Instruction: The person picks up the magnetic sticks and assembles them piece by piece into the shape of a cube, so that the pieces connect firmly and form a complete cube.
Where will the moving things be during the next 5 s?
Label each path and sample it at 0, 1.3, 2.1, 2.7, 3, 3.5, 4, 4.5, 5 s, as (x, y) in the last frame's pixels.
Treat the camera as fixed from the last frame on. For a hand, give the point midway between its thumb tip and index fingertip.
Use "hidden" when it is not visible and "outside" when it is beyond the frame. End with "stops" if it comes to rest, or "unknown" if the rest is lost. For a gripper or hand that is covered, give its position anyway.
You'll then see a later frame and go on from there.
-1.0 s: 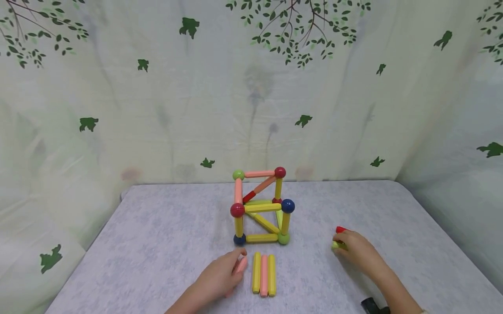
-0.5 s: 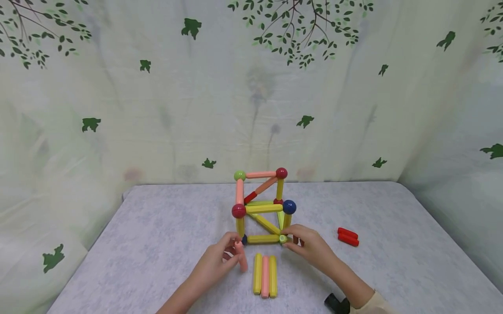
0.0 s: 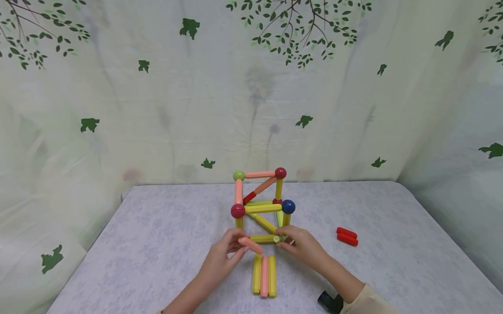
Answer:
magnetic stick-and-ball cube frame: (263, 208) (263, 208) (263, 208) (263, 208) (262, 207) (262, 206) (262, 207) (265, 205) (274, 201)
long pink magnetic stick: (251, 246) (263, 242) (264, 234) (257, 224) (256, 223) (257, 222) (259, 222) (257, 217) (255, 205)
short green magnetic stick: (278, 238) (282, 237) (280, 235) (275, 230) (275, 230) (275, 230) (277, 231) (275, 230) (267, 226)
left hand: (241, 242) (261, 241) (252, 232) (240, 215) (240, 214) (238, 212) (236, 210) (237, 202) (238, 183)
right hand: (268, 240) (266, 240) (261, 237) (257, 229) (255, 229) (256, 226) (277, 215) (279, 212) (270, 213)

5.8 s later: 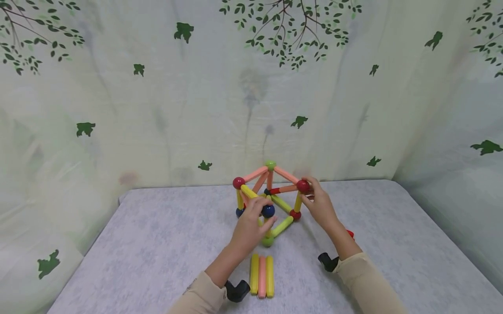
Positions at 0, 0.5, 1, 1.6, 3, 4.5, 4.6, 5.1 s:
long yellow magnetic stick: (270, 277) (270, 277) (270, 277) (270, 277) (272, 225) (275, 208) stops
long yellow magnetic stick: (255, 274) (255, 274) (255, 274) (255, 274) (255, 274) (255, 274) (255, 274) (242, 280)
left hand: (267, 212) (238, 206) (242, 208) (244, 208) (244, 208) (246, 251) (249, 260) (247, 267)
right hand: (293, 187) (284, 205) (289, 210) (292, 213) (271, 228) (325, 227) (328, 234) (327, 240)

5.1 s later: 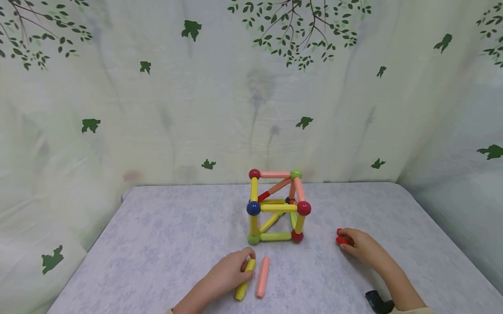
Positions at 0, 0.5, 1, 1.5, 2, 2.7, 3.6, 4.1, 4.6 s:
long yellow magnetic stick: (245, 280) (252, 252) (268, 236) (272, 233) (270, 226) (272, 220) stops
short red magnetic stick: (343, 241) (302, 241) (289, 235) (289, 234) (287, 230) stops
short red magnetic stick: (341, 231) (341, 231) (341, 231) (341, 231) (341, 231) (341, 231) (341, 231) (346, 230) (319, 191)
long pink magnetic stick: (263, 277) (263, 277) (263, 277) (263, 277) (263, 277) (263, 277) (263, 277) (259, 276) (262, 262)
left hand: (250, 267) (245, 244) (256, 234) (261, 233) (248, 216) (251, 209) (264, 266) (259, 264) (260, 250)
right hand: (330, 241) (293, 242) (277, 238) (272, 236) (269, 230) (270, 225) (323, 224) (331, 229) (308, 193)

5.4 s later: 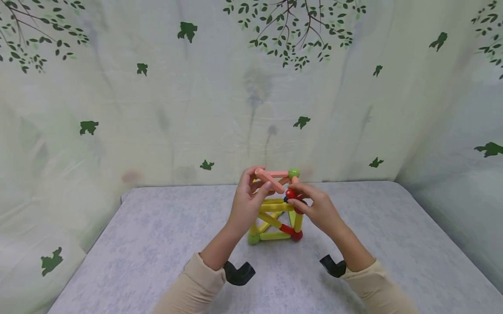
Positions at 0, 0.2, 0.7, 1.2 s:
left hand: (261, 177) (267, 177) (257, 169) (249, 172)
right hand: (281, 196) (279, 197) (269, 184) (262, 181)

